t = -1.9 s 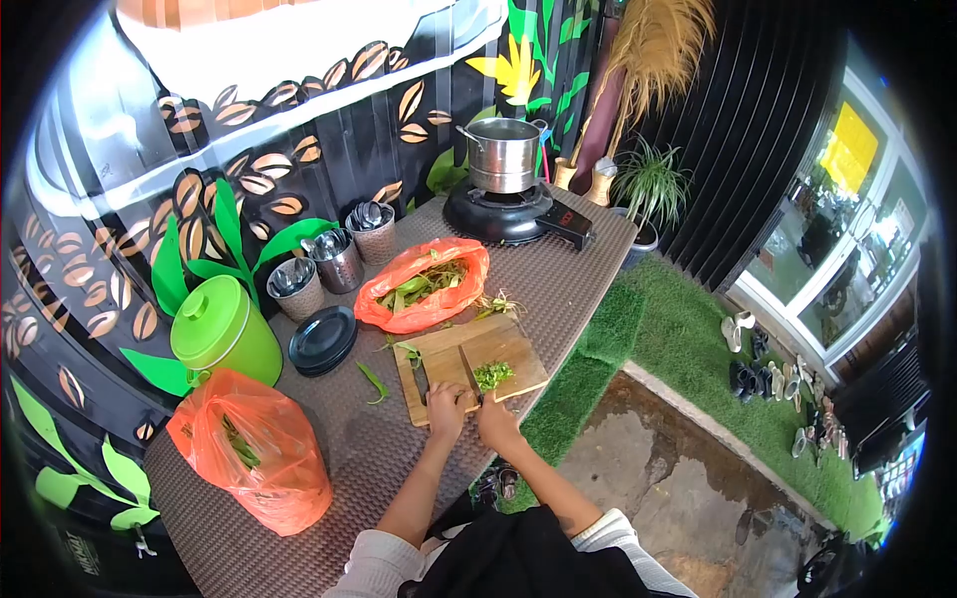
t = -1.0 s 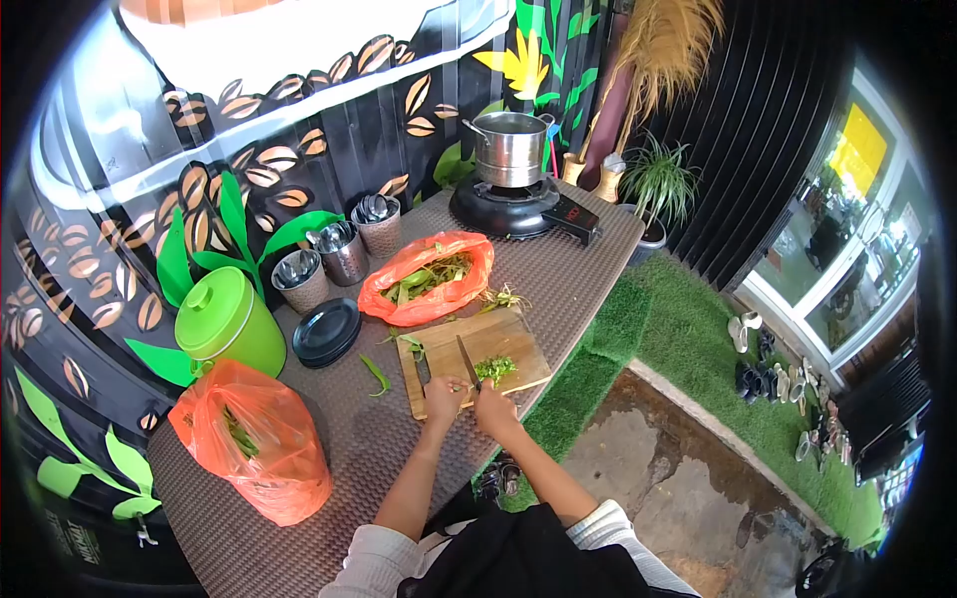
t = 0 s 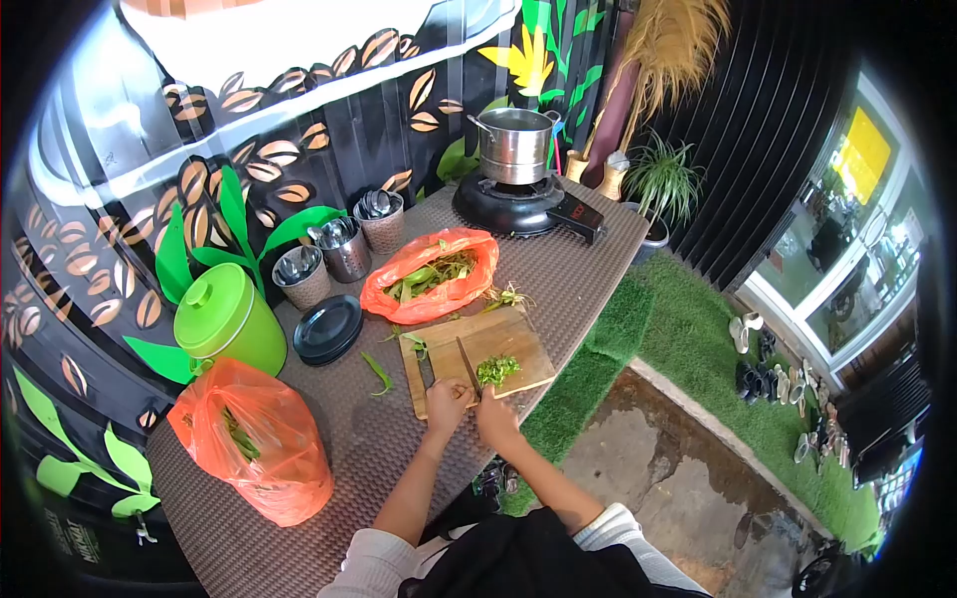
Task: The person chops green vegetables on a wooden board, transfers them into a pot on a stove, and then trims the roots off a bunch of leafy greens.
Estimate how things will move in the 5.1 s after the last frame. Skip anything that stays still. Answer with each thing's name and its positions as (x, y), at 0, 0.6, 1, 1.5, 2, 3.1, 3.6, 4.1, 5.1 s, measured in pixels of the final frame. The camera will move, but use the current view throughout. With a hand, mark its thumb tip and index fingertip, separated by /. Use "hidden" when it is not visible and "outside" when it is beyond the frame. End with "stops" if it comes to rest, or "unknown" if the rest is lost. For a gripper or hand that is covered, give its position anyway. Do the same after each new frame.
small green leafy sprig: (416, 344) (416, 344) (416, 344) (416, 344) (416, 344) (416, 344) (418, 346) (445, 349) (457, 366)
left hand: (469, 387)/(465, 382) (468, 390)/(465, 385) (467, 390)/(465, 385) (469, 383)/(466, 379) (470, 384)/(465, 379) (471, 381)/(466, 378) (419, 350)/(421, 340) (443, 342)/(435, 348) (463, 366)/(460, 363)

